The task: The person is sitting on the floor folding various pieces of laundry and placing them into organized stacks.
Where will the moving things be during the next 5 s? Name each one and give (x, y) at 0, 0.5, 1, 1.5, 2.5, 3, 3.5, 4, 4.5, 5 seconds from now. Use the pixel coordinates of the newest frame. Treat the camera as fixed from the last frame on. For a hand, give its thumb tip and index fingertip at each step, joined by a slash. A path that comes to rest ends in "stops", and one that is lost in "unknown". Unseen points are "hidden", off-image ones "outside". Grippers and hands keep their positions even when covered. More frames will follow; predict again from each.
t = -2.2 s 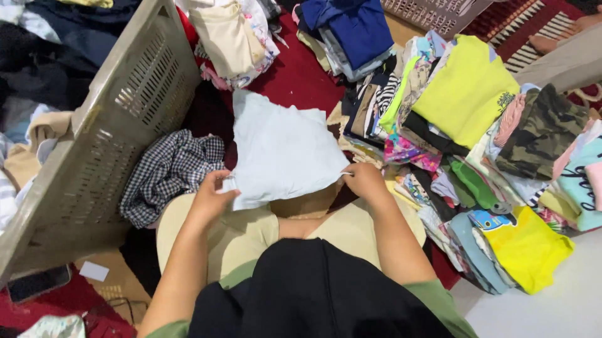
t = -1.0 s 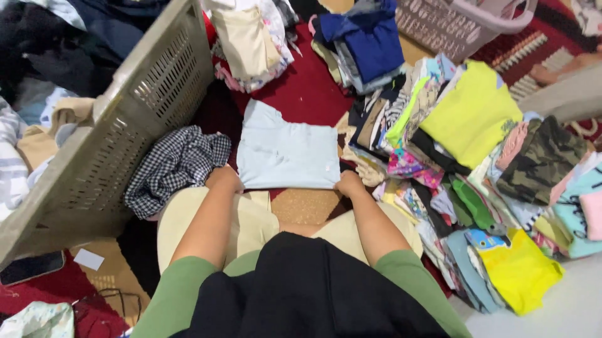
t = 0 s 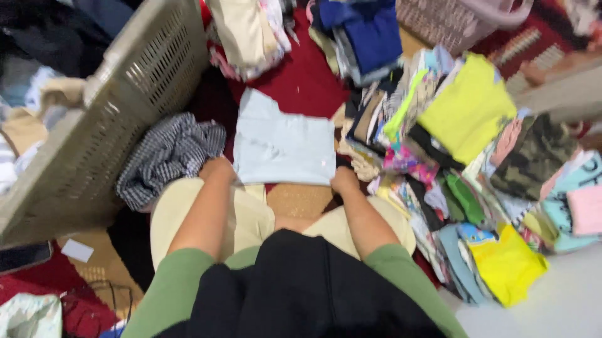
light blue printed T-shirt: (283, 146) (282, 147) (285, 149) (290, 150) (288, 162) (286, 164) (297, 157) (290, 157) (286, 160) (289, 164)
left hand: (231, 171)/(224, 168) (236, 190)/(219, 168) (227, 167)/(226, 166) (259, 135)/(253, 128) (242, 178)/(241, 161) (251, 163)/(240, 156) (260, 164)/(250, 173) (270, 181)/(268, 185) (235, 132)/(247, 144) (275, 165)/(267, 172)
right hand: (333, 180)/(337, 177) (334, 180)/(338, 178) (334, 174)/(338, 167) (327, 141)/(323, 136) (328, 168)/(333, 160) (322, 165)/(333, 163) (322, 145)/(330, 143) (273, 191)/(275, 159) (302, 141)/(302, 142) (301, 160)/(307, 160)

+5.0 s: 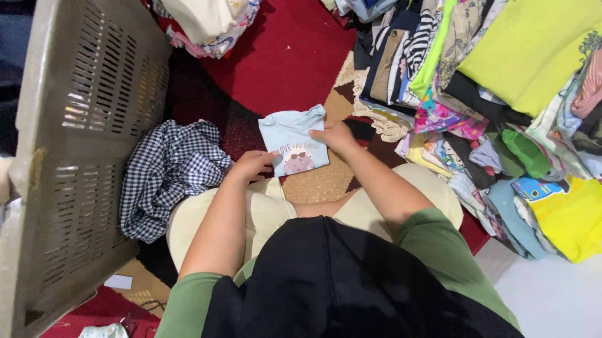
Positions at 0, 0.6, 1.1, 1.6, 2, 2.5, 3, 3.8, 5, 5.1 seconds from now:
light blue printed T-shirt: (294, 141) (359, 125) outside (569, 201) stops
navy and white checkered shorts: (172, 175) (172, 175) (172, 175) (172, 175) (172, 175) (172, 175) (172, 175) (213, 166) (289, 116) (290, 117)
left hand: (279, 152)/(272, 158) (271, 154)/(263, 152) (255, 156)/(254, 156) (248, 151)/(241, 147) (255, 154)/(246, 149) (263, 159)/(255, 155) (253, 162)/(244, 154) (177, 156)/(182, 150) (283, 184)/(279, 168) (284, 184)/(286, 176)
right hand: (307, 135)/(314, 131) (375, 126)/(375, 111) outside (530, 188)/(528, 185) (522, 175)/(558, 171) (465, 205)/(522, 200) (329, 180)/(331, 158) (319, 186)/(318, 169) (322, 159)/(318, 148) (316, 170)/(310, 160)

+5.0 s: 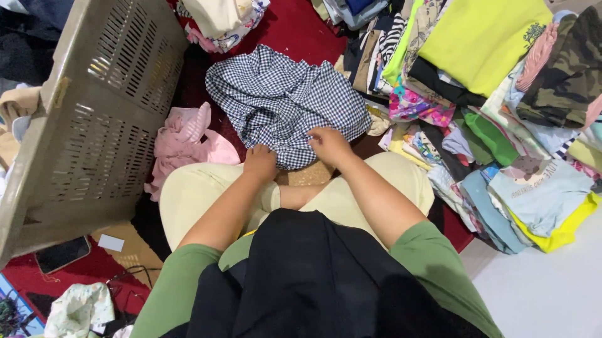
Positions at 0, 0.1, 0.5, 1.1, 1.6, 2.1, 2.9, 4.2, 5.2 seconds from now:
navy and white checkered shorts: (285, 105) (285, 105) (286, 114) (279, 110) (276, 124) (265, 136) (296, 158) (297, 190) (281, 179)
left hand: (276, 170)/(273, 156) (276, 169)/(279, 163) (303, 190)/(296, 181) (243, 136)/(224, 121) (220, 134)/(219, 141) (256, 157)/(257, 134) (219, 151)/(214, 145) (239, 180)/(263, 183) (254, 170)/(252, 165)
right hand: (310, 142)/(307, 133) (303, 149)/(298, 141) (296, 166)/(295, 148) (322, 135)/(307, 135) (320, 153)/(344, 114) (321, 150)/(318, 151) (368, 150)/(383, 146) (335, 179)/(318, 188) (265, 238)/(264, 178)

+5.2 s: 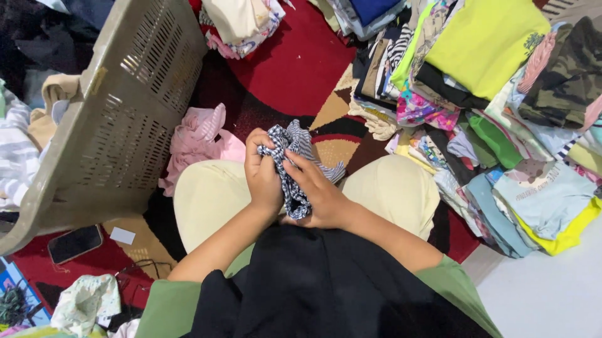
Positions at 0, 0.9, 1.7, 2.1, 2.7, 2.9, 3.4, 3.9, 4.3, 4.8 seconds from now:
navy and white checkered shorts: (296, 167) (311, 162) (303, 103) (309, 140) (315, 141) (314, 140) (313, 139) (316, 140) (340, 137) outside
left hand: (271, 157)/(270, 151) (306, 178)/(316, 146) (284, 118)/(287, 102) (308, 163)/(316, 154) (315, 170)/(325, 160) (318, 147)/(323, 155) (308, 138)/(296, 144) (309, 142)/(303, 133) (290, 126)/(298, 124) (284, 122)/(287, 128)
right hand: (280, 222)/(282, 162) (310, 170)/(333, 116) (311, 161)/(299, 133) (309, 191)/(298, 179) (312, 195)/(306, 188) (315, 186)/(313, 179) (317, 134)/(332, 126) (311, 132)/(325, 128) (346, 132)/(350, 118) outside

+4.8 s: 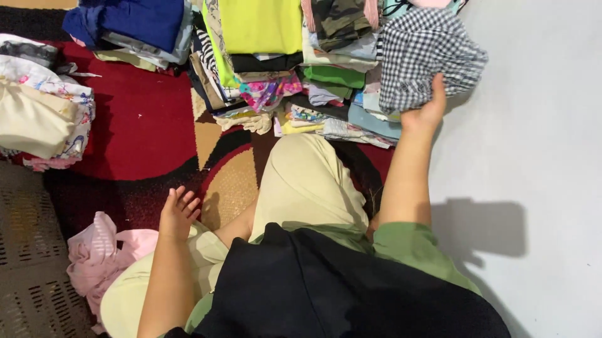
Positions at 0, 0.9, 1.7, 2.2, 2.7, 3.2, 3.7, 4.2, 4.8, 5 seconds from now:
navy and white checkered shorts: (425, 58) (408, 84) (402, 87) stops
pink T-shirt: (103, 255) (103, 255) (111, 260) (107, 221) (160, 193) (181, 188) (185, 183) (180, 182) (150, 193) (155, 189)
left hand: (171, 188)/(182, 187) (191, 192)/(191, 193) (92, 266)/(91, 277) (130, 226)/(128, 219) (111, 223)/(112, 209) (202, 231)/(190, 204) (179, 220)/(173, 215) (189, 215)/(180, 210) (12, 283)/(5, 266) (33, 258)/(49, 245)
right hand: (440, 69)/(432, 64) (374, 70)/(381, 57) (210, 172)/(199, 161) (215, 202)/(209, 186) (212, 162)/(205, 153) (230, 192)/(215, 179) (235, 146)/(232, 145) (202, 186)/(191, 185) (253, 93)/(242, 104) (240, 106)/(227, 104)

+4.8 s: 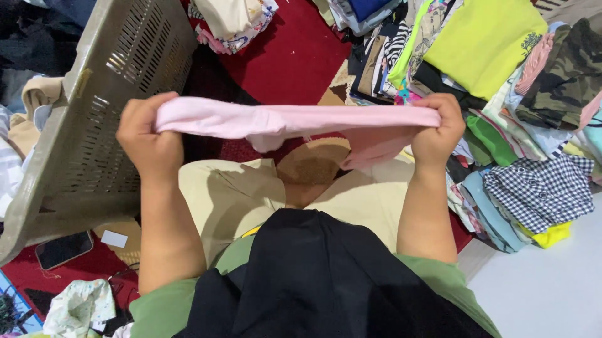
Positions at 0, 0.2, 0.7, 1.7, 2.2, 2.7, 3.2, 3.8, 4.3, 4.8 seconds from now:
pink T-shirt: (299, 122) (287, 118) (278, 62) (286, 105) (290, 104) (290, 111) stops
left hand: (169, 112)/(178, 96) (180, 103)/(190, 101) (176, 97)/(177, 69) (230, 140)/(210, 136) (225, 139)/(217, 138) (238, 126)/(217, 126) (217, 128)/(219, 134) (218, 133)/(207, 122) (253, 127)/(253, 115) (258, 76)/(264, 67)
right hand: (430, 105)/(413, 106) (397, 105)/(385, 95) (405, 99)/(388, 76) (347, 142)/(361, 135) (361, 144)/(370, 139) (351, 136)/(350, 131) (349, 133)/(370, 127) (362, 134)/(366, 124) (351, 129)/(349, 123) (336, 95)/(328, 78)

